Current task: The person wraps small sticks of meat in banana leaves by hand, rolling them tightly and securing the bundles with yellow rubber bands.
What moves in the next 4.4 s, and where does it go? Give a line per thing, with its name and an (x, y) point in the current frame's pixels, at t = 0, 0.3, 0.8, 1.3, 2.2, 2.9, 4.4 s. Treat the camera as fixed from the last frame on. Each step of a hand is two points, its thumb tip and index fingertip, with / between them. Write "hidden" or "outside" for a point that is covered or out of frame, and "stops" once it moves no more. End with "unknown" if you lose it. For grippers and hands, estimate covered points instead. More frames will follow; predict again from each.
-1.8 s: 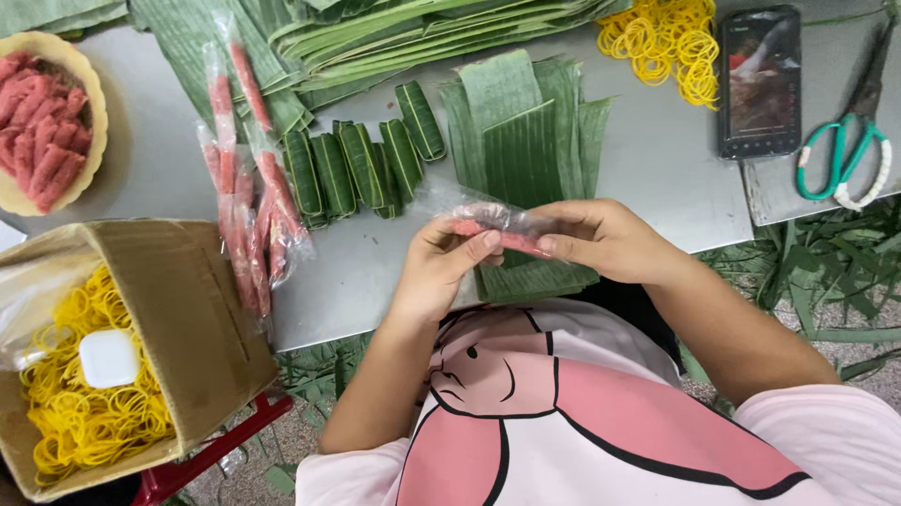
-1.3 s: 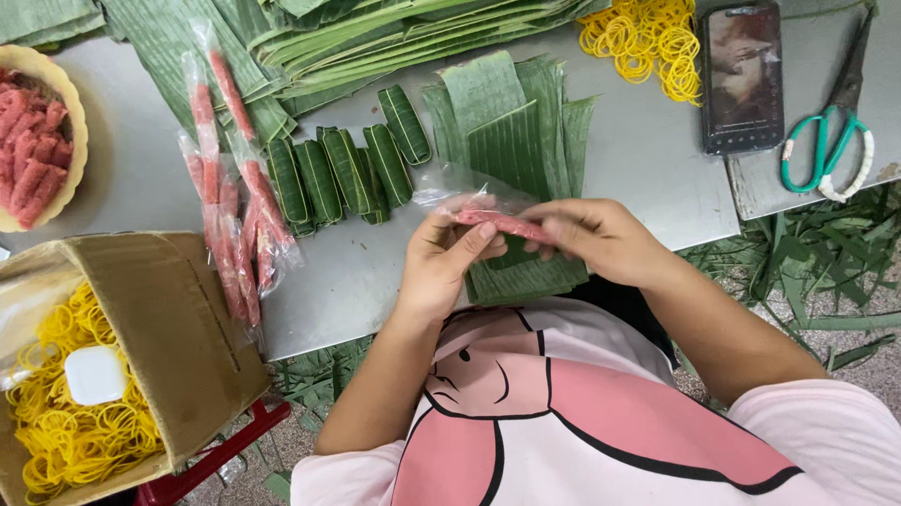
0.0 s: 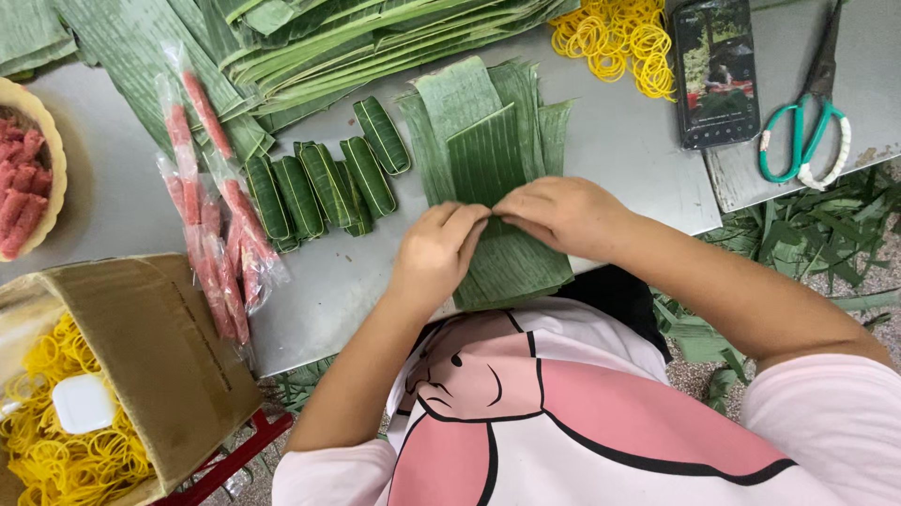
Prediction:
dark green banana leaf wrapper: (489, 171) (485, 168) (485, 155) (481, 150) (501, 202) (504, 221) (483, 121)
pale banana leaf strip: (456, 96) (456, 96) (456, 96) (456, 96) (468, 166) (477, 169) hidden
rectangular banana leaf sheet: (507, 267) (507, 267) (507, 267) (507, 267) (507, 267) (491, 189) (486, 116)
left hand: (488, 230)/(486, 214) (485, 234)/(475, 213) (482, 201)/(479, 181) (466, 284)/(492, 260) (492, 275)/(513, 244) (497, 245)/(490, 218) (479, 152)/(470, 99)
right hand: (510, 232)/(505, 215) (514, 229)/(510, 205) (512, 197)/(497, 172) (515, 186)/(493, 155) (568, 290)/(517, 216) (519, 249)/(512, 219) (496, 152)/(489, 108)

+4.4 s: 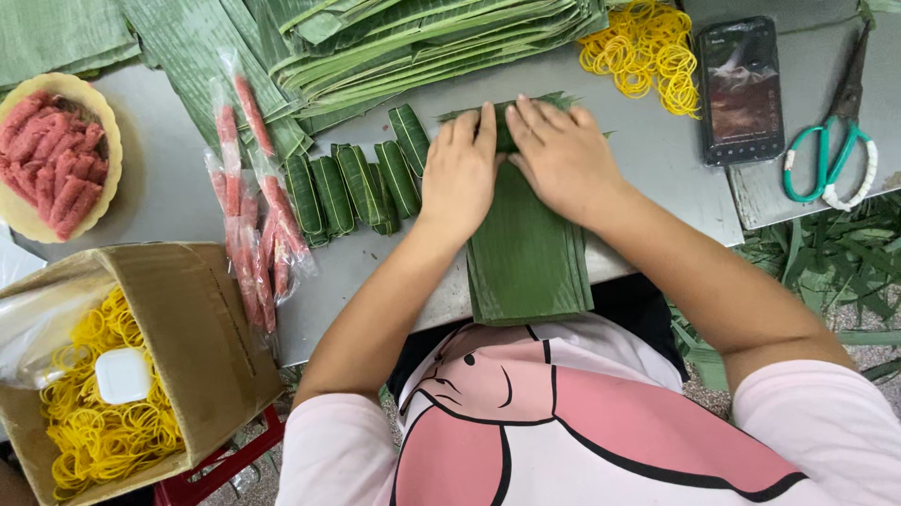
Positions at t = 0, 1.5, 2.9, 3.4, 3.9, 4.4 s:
dark green banana leaf wrapper: (504, 126) (521, 230) (548, 258) (540, 269) (562, 268) (537, 256)
left hand: (500, 157)/(494, 105) (529, 240)/(508, 177) (532, 274)/(554, 219) (537, 282)/(545, 226) (553, 307)/(561, 220) (566, 302)/(516, 208)
right hand: (517, 158)/(511, 114) (536, 294)/(524, 222) (550, 264)/(534, 250) (544, 288)/(529, 248) (572, 233)/(556, 226) (625, 97)/(626, 82)

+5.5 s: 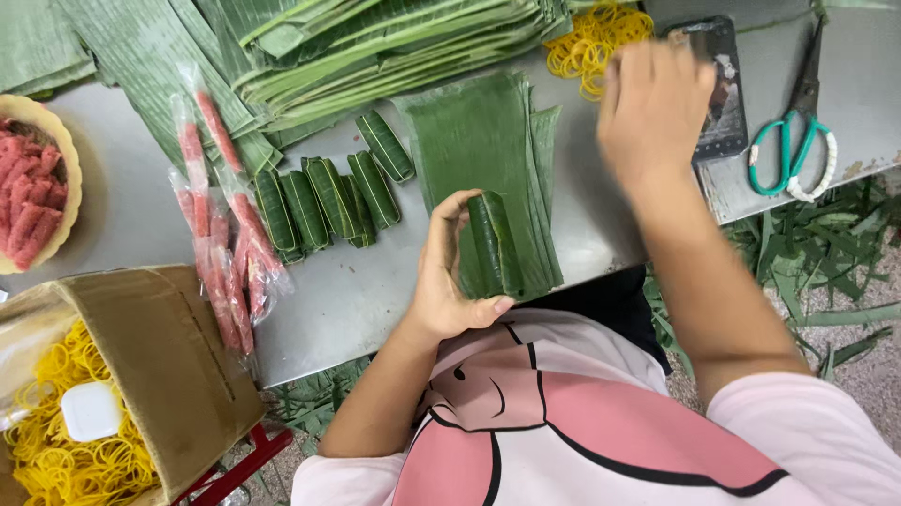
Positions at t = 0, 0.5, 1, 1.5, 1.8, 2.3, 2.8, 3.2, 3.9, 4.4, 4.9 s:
dark green banana leaf wrapper: (494, 246) (516, 282) (475, 242) (486, 287) (498, 255) (420, 272) hidden hidden hidden hidden hidden
yellow rubber band: hidden (530, 213) (526, 222) (521, 232) (523, 265) (428, 270) hidden hidden hidden hidden hidden
bunch of banana leaf rolls: (329, 198) (329, 198) (329, 198) (329, 198) (329, 198) (329, 198) (314, 198) (323, 174) (427, 204) (432, 218) (337, 411)
left hand: (510, 299)/(473, 196) (519, 328)/(491, 218) (450, 274)/(469, 198) (522, 311)/(437, 235) (526, 303)/(468, 197) (424, 319)/(386, 214) (289, 193)/(236, 194) (322, 166)/(259, 148) (479, 278)/(357, 171) (469, 272)/(384, 186) (365, 396)/(327, 384)
right hand: (610, 87)/(615, 76) (533, 229)/(516, 238) (502, 306)/(504, 286) (520, 267)/(488, 219) (531, 293)/(487, 242) (472, 230)/(452, 223) (372, 159)/(363, 96) (328, 151)/(343, 124) (484, 266)/(431, 132) (477, 271)/(412, 170) (392, 378)/(266, 390)

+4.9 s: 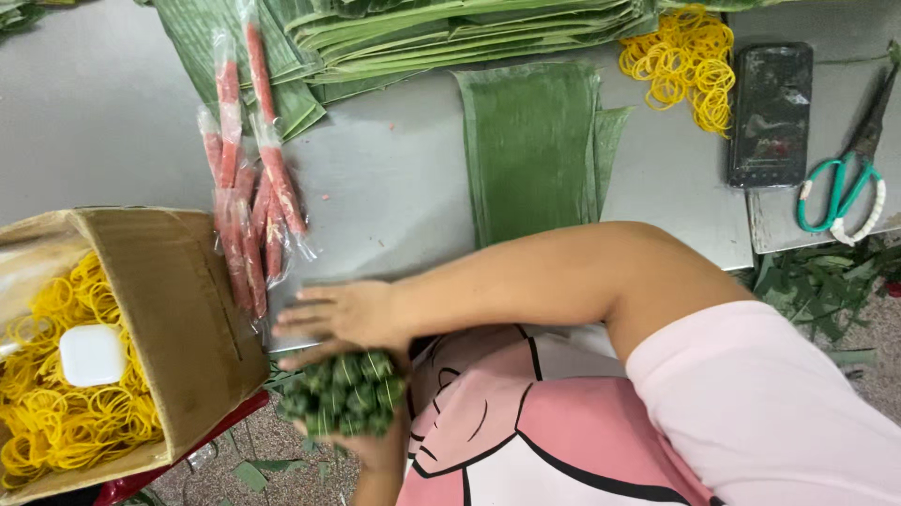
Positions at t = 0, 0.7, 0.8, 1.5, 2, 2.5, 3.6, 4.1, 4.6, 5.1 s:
bunch of banana leaf rolls: (342, 392) (336, 373) (338, 373) (339, 359) (349, 326) (349, 340) (350, 351) (364, 350) (329, 337) (370, 192)
yellow rubber band: hidden (686, 103) (718, 105) (305, 242) (343, 317) (376, 383) (387, 330) (411, 343) hidden hidden
left hand: (366, 379)/(338, 365) (404, 369)/(285, 382) (404, 369)/(284, 380) (407, 361)/(277, 378) (379, 359)/(331, 350) (402, 352)/(296, 352) (405, 344)/(303, 370) (415, 345)/(320, 363) (412, 322)/(342, 305) (427, 231)/(315, 193)
right hand: (405, 367)/(275, 363) (686, 108)/(693, 100) (702, 104)/(706, 93) (347, 255)/(345, 255) (270, 396)/(264, 389) (408, 382)/(406, 389) (384, 310)/(362, 315) (424, 322)/(396, 315) (367, 282)/(345, 286) (374, 141)/(354, 105)

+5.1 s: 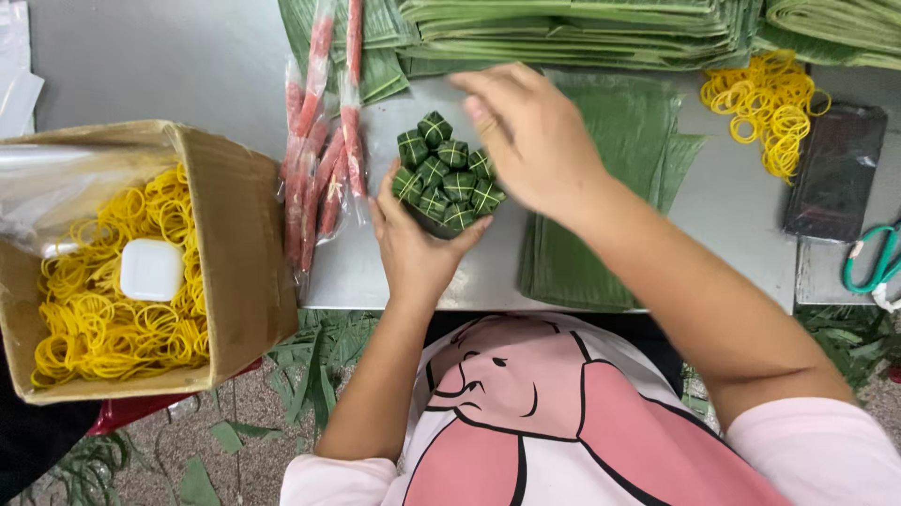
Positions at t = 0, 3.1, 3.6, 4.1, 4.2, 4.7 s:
large banana leaf: hidden hidden outside (677, 34) (723, 61) (631, 112)
left hand: (485, 223)/(393, 164) (541, 231)/(545, 221) (539, 229)/(544, 219) (517, 198)/(519, 167) (483, 148)/(514, 92) (488, 137)/(503, 134)

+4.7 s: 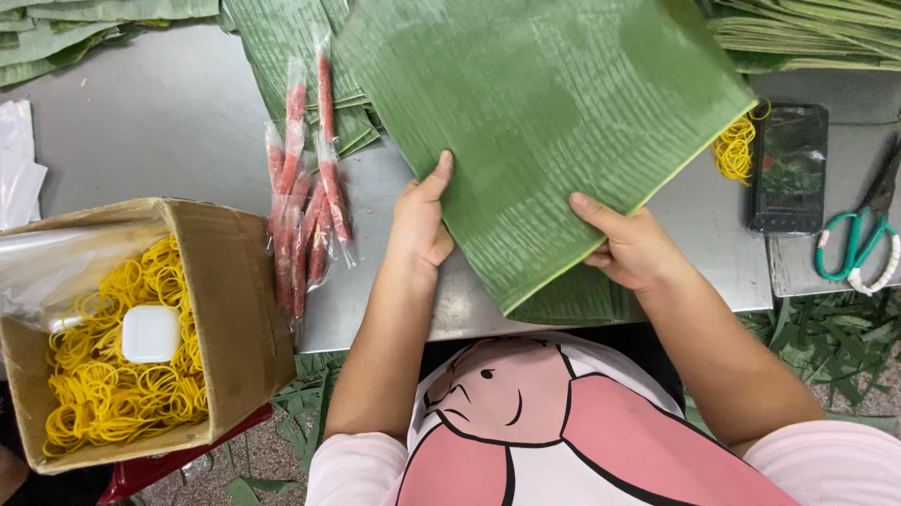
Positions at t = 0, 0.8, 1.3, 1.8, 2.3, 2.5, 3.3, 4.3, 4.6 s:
large banana leaf: (542, 126) (544, 119) (339, 139) (308, 55) (321, 52) stops
long banana leaf strip: hidden hidden (777, 132) (802, 132) (832, 132) (819, 136) (815, 143) (545, 180) (307, 127)
plastic-wrapped meat stick: (325, 96) (325, 96) (325, 96) hidden hidden hidden (293, 167) (339, 242) (339, 242)
plastic-wrapped meat stick: (296, 119) (296, 119) hidden hidden hidden hidden (255, 146) (362, 200) (362, 200)
left hand: (444, 161)/(461, 156) (467, 174)/(463, 151) (285, 160)/(306, 129) outside (311, 106)/(280, 47) (345, 142)/(262, 47) (268, 172)/(191, 124) (536, 208)/(546, 201) (330, 127)/(328, 92)
right hand: (581, 199)/(571, 193) (523, 279)/(524, 229) (710, 210)/(718, 243) outside (808, 265)/(786, 309) (785, 269)/(765, 312) (788, 252)/(774, 293) (673, 269)/(630, 265) (759, 353)/(763, 372)

